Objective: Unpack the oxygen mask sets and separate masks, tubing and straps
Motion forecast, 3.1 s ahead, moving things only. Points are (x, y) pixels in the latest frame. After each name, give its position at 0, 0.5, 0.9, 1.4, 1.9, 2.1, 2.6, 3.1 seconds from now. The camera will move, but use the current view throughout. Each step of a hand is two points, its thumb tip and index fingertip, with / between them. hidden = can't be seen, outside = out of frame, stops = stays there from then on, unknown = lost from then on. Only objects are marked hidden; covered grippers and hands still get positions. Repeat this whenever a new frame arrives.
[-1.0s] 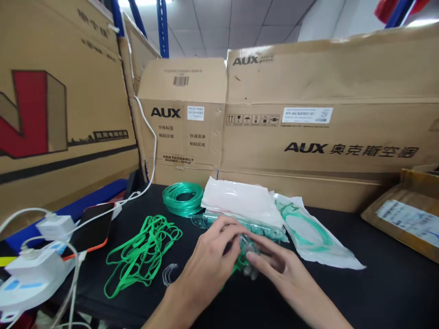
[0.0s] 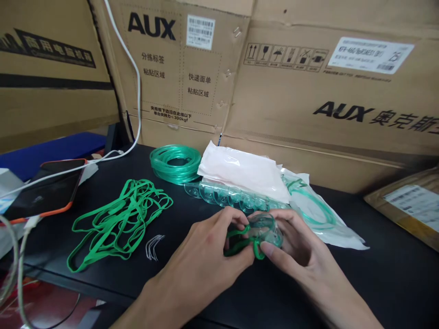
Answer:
clear green oxygen mask: (263, 233) (266, 235) (273, 240) (276, 238) (281, 245) (279, 244) (270, 248) (280, 258)
green elastic strap: (252, 245) (260, 254) (262, 255) (259, 247) (261, 245) (260, 244) (249, 252) (265, 277)
left hand: (252, 245)/(249, 230) (260, 248)/(263, 250) (258, 249)/(262, 251) (239, 233)/(245, 241) (221, 223)/(229, 231) (228, 229)/(235, 235) (247, 247)/(246, 250) (256, 246)/(251, 275)
right hand: (261, 237)/(265, 219) (265, 241)/(256, 217) (261, 242)/(262, 229) (260, 231)/(256, 233) (265, 232)/(262, 237) (266, 230)/(260, 233) (256, 243)/(252, 241) (264, 255)/(261, 260)

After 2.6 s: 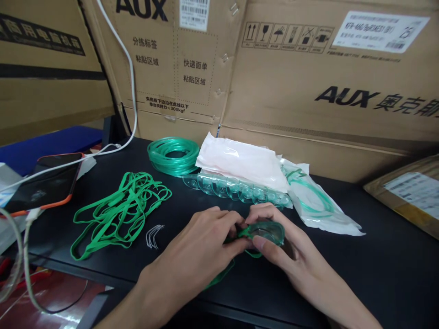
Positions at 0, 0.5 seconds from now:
clear green oxygen mask: (268, 235) (278, 244)
green elastic strap: (246, 238) (259, 258)
left hand: (245, 234)/(244, 237) (253, 233)/(248, 259)
right hand: (253, 230)/(249, 228) (261, 240)/(258, 245)

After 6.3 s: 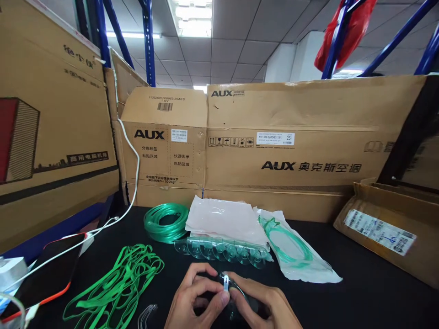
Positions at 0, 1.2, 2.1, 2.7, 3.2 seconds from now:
clear green oxygen mask: (237, 297) (236, 310) (244, 328) (261, 265) (267, 256)
metal nose clip: (226, 283) (222, 305) (144, 328) hidden hidden
left hand: (224, 289)/(225, 297) (219, 318)/(230, 292) (155, 328)/(156, 326) (235, 267)/(241, 255) (252, 253)/(258, 247)

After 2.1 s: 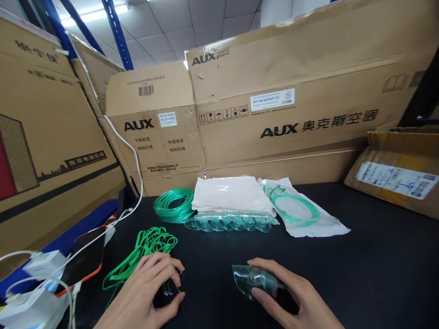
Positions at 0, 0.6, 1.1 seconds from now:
clear green oxygen mask: (254, 281) (266, 229) (273, 221)
left hand: (178, 288)/(179, 286) (241, 234)/(246, 223) (259, 220)/(264, 215)
right hand: (253, 285)/(247, 264) (275, 234)/(272, 225) (288, 223)/(281, 212)

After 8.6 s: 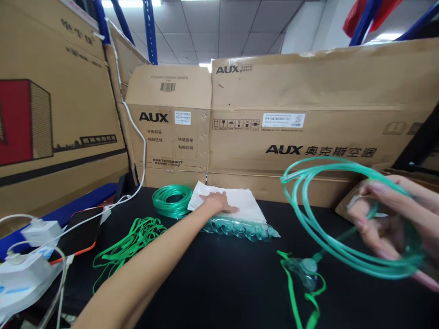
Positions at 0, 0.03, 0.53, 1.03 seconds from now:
coil of green tubing: (345, 219) (345, 219) (256, 225) (291, 274)
left hand: (230, 207)/(225, 197) (231, 207)/(225, 197) (216, 200)/(214, 194) (212, 200)/(211, 196)

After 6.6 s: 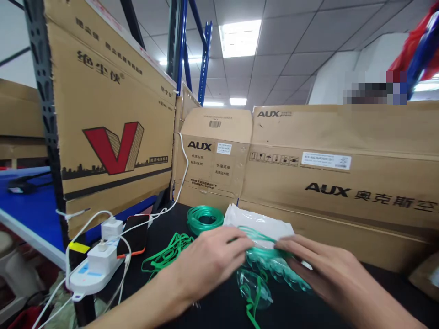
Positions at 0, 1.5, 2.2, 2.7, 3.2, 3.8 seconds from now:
coil of green tubing: (262, 245) (209, 219) stops
clear green oxygen mask: (254, 288) (282, 305) (278, 303) (287, 304) (282, 317) (292, 312)
green elastic strap: (254, 303) hidden outside (274, 317) outside (268, 326)
left hand: (247, 249)/(255, 244) (269, 281)/(280, 285) (277, 322)/outside (274, 317)/(275, 315) (269, 298)/(265, 302) (257, 288)/(261, 300)

